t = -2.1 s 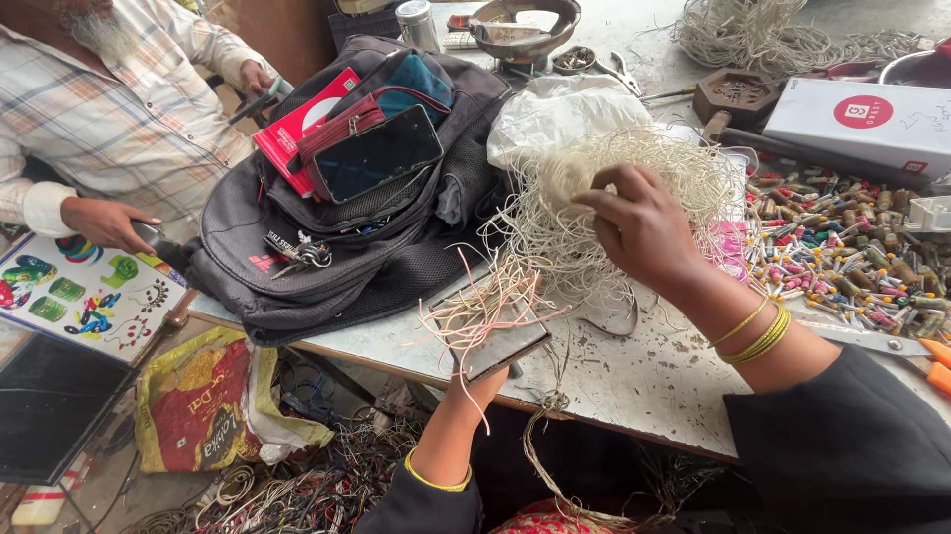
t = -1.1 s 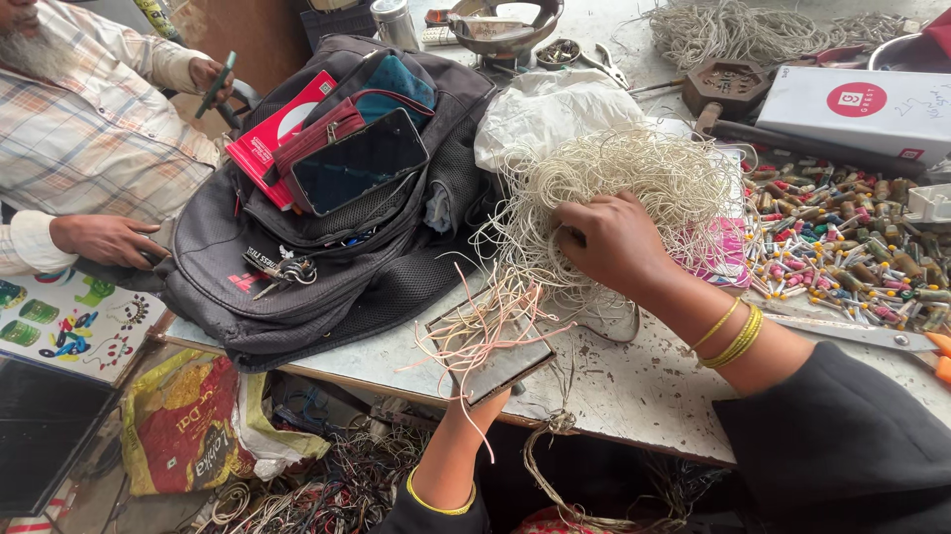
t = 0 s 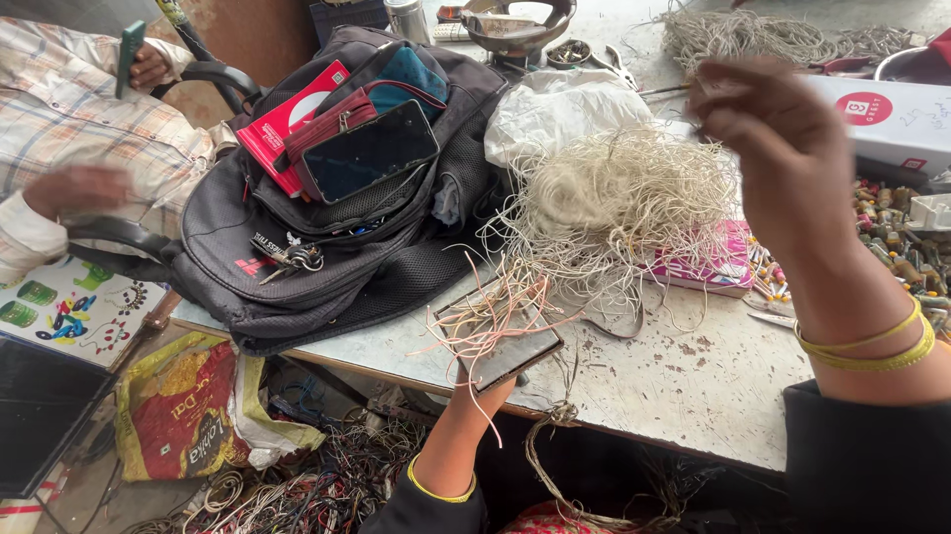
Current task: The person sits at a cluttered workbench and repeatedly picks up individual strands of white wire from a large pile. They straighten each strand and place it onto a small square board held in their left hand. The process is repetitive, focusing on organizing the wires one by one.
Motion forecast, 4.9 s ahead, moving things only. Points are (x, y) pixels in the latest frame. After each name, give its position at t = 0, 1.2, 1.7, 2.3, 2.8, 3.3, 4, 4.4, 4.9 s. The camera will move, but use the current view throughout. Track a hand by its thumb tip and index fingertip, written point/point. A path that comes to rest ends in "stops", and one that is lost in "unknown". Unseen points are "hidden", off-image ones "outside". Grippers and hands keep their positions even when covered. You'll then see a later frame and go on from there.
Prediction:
small square board with pink and white wires: (498, 332) (488, 329) (486, 331) (481, 332) (490, 329) (500, 322) (478, 334) stops
left hand: (513, 340)/(521, 330) (506, 335)/(508, 323) (502, 344)/(504, 330) (500, 343)/(501, 336) (504, 341)/(513, 318) (515, 327)/(519, 305) (499, 307)/(515, 288) (499, 308)/(512, 288) (521, 301)/(530, 289)
right hand: (713, 125)/(714, 69) (617, 222)/(614, 213) (633, 202)/(625, 198) (633, 210)/(641, 209) (844, 101)/(843, 89) (639, 259)/(633, 236) (652, 254)/(659, 237) (661, 254)/(638, 233) (636, 252)/(641, 243)

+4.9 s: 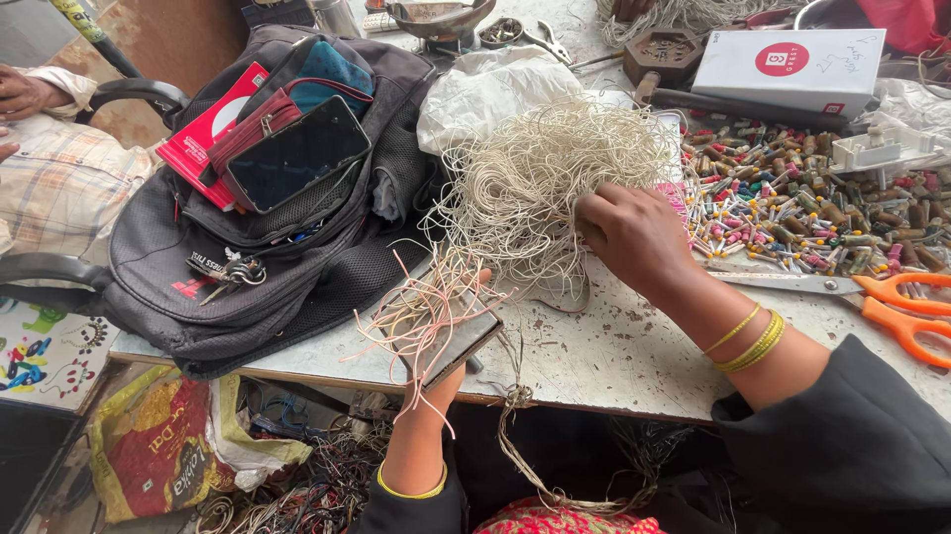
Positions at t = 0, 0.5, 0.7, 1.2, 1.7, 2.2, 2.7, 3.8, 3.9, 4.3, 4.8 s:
left hand: (471, 289)/(480, 276) (471, 291)/(480, 280) (462, 286)/(471, 270) (461, 289)/(476, 278) (477, 316)/(479, 284) (475, 305)/(479, 272) (471, 313)/(475, 279) (443, 287)/(480, 268) (449, 287)/(478, 272) (480, 310)/(467, 273) (479, 309)/(476, 275)
right hand: (578, 226)/(583, 217) (613, 182)/(629, 163) (581, 218)/(581, 206) (641, 158)/(634, 142) (713, 160)/(698, 169) (640, 185)/(631, 176) (637, 193)/(632, 187) (601, 238)/(608, 215) (599, 238)/(610, 206) (620, 216)/(624, 206) (613, 232)/(616, 221)

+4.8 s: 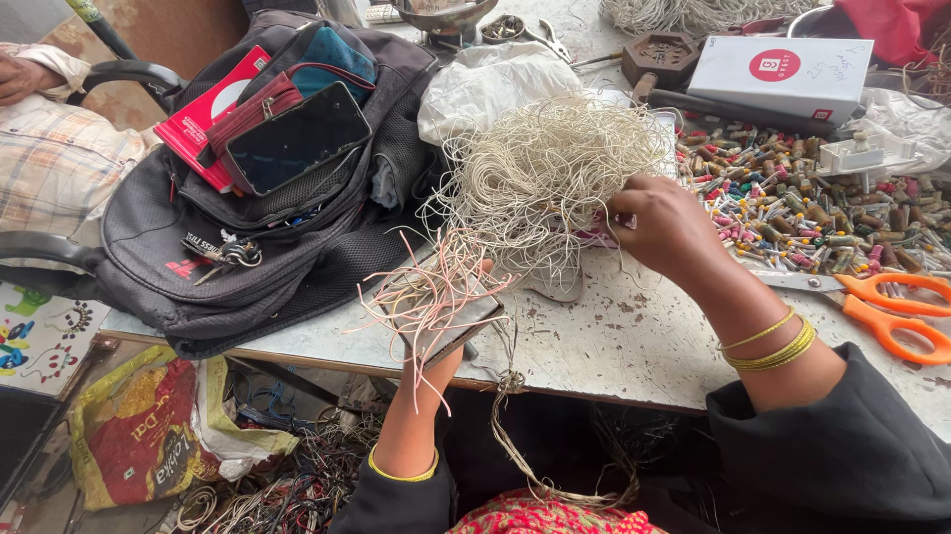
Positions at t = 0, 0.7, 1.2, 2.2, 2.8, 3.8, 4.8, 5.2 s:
small square board with pink and white wires: (438, 309) (436, 309) (435, 311) (440, 309) (438, 311) (460, 306) (456, 325) (462, 316)
white wire strand: hidden hidden hidden hidden hidden (771, 51) (507, 254) (493, 271)
left hand: (474, 298)/(472, 265) (475, 294)/(473, 258) (478, 292)/(477, 255) (477, 302)/(474, 266) (464, 287)/(468, 262) (479, 314)/(479, 291) (476, 332)/(474, 307) (488, 300)/(479, 270)
right hand: (606, 226)/(609, 216) (613, 221)/(609, 197) (622, 218)/(615, 217) (579, 230)/(592, 212) (551, 216)/(543, 211) (745, 43)/(748, 42) (526, 232)/(534, 215) (559, 189)/(563, 179)

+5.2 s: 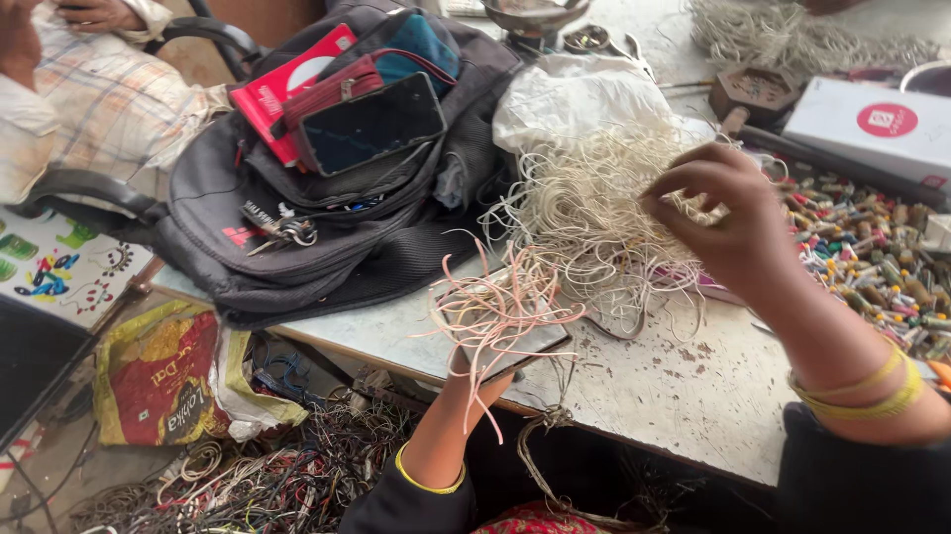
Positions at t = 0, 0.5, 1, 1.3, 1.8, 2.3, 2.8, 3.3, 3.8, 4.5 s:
small square board with pink and white wires: (502, 320) (513, 301) (501, 311) (501, 310) (501, 312) (495, 312) stops
short yellow wire strand: hidden hidden hidden hidden hidden hidden hidden hidden (503, 365) (480, 345)
white wire strand: (557, 284) (536, 308) (510, 338) (512, 345) (546, 336) (542, 331) hidden hidden hidden hidden
left hand: (532, 309)/(527, 276) (522, 311)/(522, 282) (516, 324)/(521, 300) (509, 319)/(518, 300) (510, 334)/(513, 312) (507, 334)/(506, 315) (510, 336)/(506, 312) (506, 331)/(506, 302) (510, 329)/(513, 304) (503, 321)/(510, 303)
right hand: (647, 209)/(652, 199) (583, 290)/(581, 271) (550, 340)/(532, 315) (560, 348)/(541, 329) (640, 240)/(636, 229) (613, 245)/(617, 238) (657, 244)/(646, 230) (544, 365)/(525, 336) (556, 361)/(551, 342) (563, 355)/(529, 335)

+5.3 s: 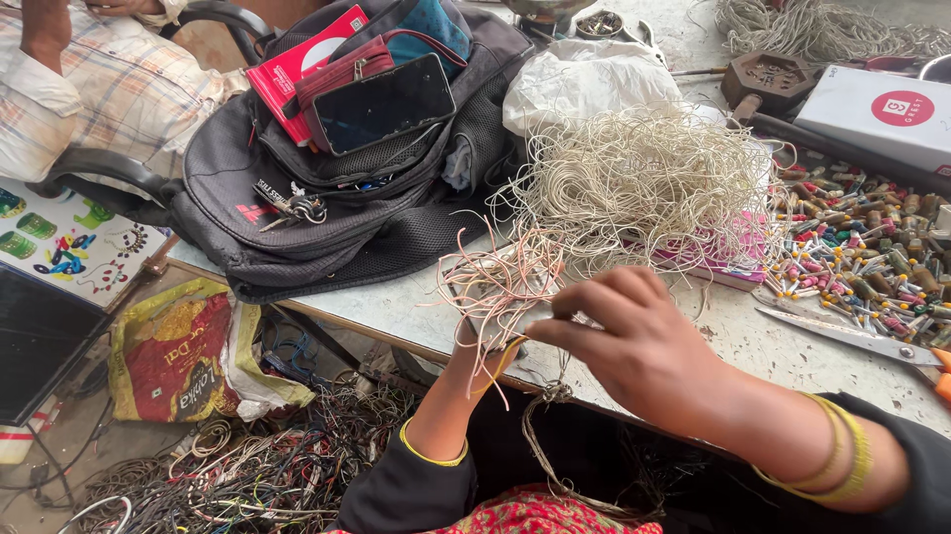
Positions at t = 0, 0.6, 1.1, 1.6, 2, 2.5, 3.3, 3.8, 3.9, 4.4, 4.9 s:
short yellow wire strand: (501, 360) (515, 343) (526, 331) (500, 323) (501, 381) (557, 359) hidden hidden hidden hidden hidden
left hand: (531, 323)/(523, 291) (544, 318)/(543, 291) (539, 323)/(551, 307) (545, 318)/(553, 303) (548, 323)/(550, 297) (539, 316)/(547, 295) (539, 318)/(551, 293) (529, 317)/(550, 300) stops
right hand: (576, 341)/(532, 323) (571, 284)/(543, 268) (586, 306)/(548, 294) (571, 339)/(538, 311) (559, 360)/(534, 335) (579, 340)/(554, 311) (644, 214)/(652, 207) (640, 208)/(652, 211) (636, 219)/(663, 227) (706, 148)/(695, 153) (632, 268)/(634, 261)

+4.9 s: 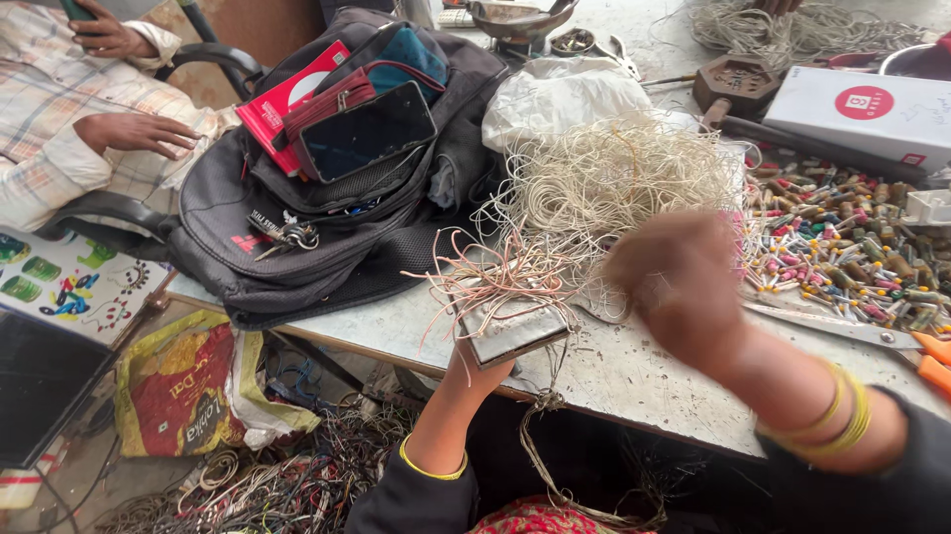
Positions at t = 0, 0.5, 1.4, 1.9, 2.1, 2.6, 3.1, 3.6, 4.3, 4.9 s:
small square board with pink and white wires: (505, 309) (502, 310) (498, 315) (495, 317) (494, 317) (495, 317) (483, 323) (469, 337) stops
tangled pile of white wire: (618, 196) (618, 196) (618, 196) (618, 196) (618, 196) (621, 199) (699, 104) (608, 159) (622, 175) (622, 175)
white wire strand: hidden hidden hidden (742, 120) (726, 142) hidden hidden hidden hidden hidden
left hand: (520, 325)/(538, 312) (531, 326)/(531, 299) (519, 327)/(537, 306) (523, 326)/(541, 307) (517, 328)/(538, 310) (531, 323)/(536, 292) (501, 310)/(515, 270) (461, 301)/(502, 284) (464, 301)/(513, 290) (466, 298)/(520, 291)
right hand: (607, 270)/(607, 263) (569, 327)/(541, 311) (668, 195)/(664, 187) (766, 114)/(756, 110) (744, 130)/(733, 122) (613, 228)/(614, 145) (750, 67)/(767, 39) (611, 188)/(600, 157) (701, 104)/(670, 90) (613, 149)/(603, 144)

